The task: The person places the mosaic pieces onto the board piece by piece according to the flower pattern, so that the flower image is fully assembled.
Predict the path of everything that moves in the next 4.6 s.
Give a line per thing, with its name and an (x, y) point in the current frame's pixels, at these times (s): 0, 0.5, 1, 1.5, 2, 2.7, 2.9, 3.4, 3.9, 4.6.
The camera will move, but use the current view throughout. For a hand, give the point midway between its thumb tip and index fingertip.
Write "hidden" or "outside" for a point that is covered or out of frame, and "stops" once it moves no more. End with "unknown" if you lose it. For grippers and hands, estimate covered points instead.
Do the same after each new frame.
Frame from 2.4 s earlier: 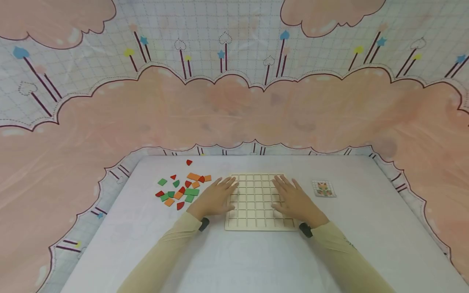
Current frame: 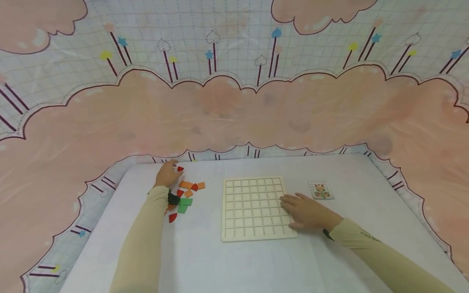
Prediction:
left hand: (176, 167) (178, 170) (178, 178) (165, 181) (158, 187) (153, 195) (152, 193) (158, 188) stops

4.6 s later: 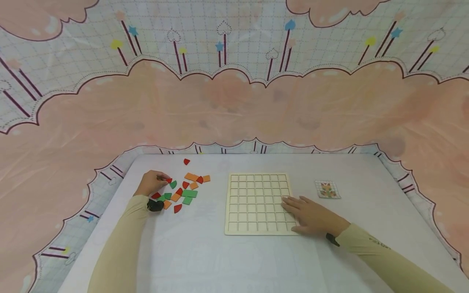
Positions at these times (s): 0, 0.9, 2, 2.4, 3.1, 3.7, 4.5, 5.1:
small red triangle tile: (169, 180) (169, 180) (170, 175) (181, 173) (228, 177) (253, 178) (259, 181) (260, 181)
left hand: (164, 181) (167, 182) (167, 177) (178, 174) (224, 177) (249, 179) (256, 181) (254, 182)

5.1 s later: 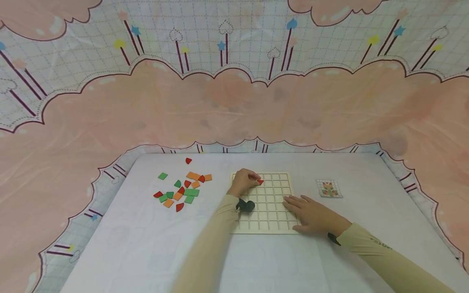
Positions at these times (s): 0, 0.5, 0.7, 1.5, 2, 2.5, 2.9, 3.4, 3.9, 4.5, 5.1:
red quarter-circle tile: (202, 178) (202, 178) (202, 178) (202, 178) (202, 178) (202, 178) (204, 181) (210, 187) (211, 189) (212, 188) (223, 184)
left hand: (255, 182) (256, 182) (255, 182) (210, 171) (200, 177) (199, 178) (201, 180) (206, 186) (205, 189) (206, 189) (219, 185)

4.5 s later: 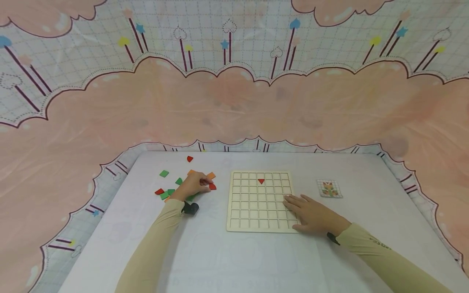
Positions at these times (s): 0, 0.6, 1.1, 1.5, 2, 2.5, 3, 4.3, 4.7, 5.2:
red quarter-circle tile: (213, 186) (224, 183) (244, 180) (251, 181) stops
left hand: (207, 187) (220, 183) (239, 180) (246, 181) (248, 181) (248, 182) (247, 182) (197, 173) (185, 179) (186, 180)

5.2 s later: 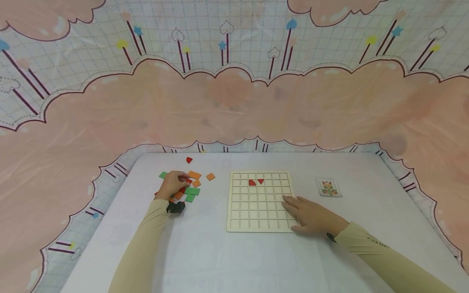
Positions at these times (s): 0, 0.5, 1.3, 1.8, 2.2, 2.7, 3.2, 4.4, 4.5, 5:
red quarter-circle tile: (187, 181) (187, 181) (187, 181) (188, 181) (197, 176) (226, 176) (251, 178) (269, 181) stops
left hand: (185, 181) (184, 182) (184, 182) (184, 181) (193, 177) (222, 177) (248, 179) (265, 180) stops

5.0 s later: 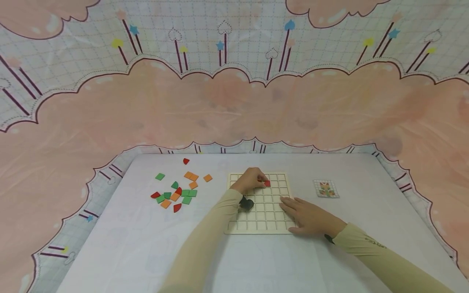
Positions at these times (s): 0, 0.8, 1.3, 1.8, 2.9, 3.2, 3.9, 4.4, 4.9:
left hand: (263, 184) (256, 183) (255, 183) (238, 174) (190, 182) (192, 184) (195, 187) stops

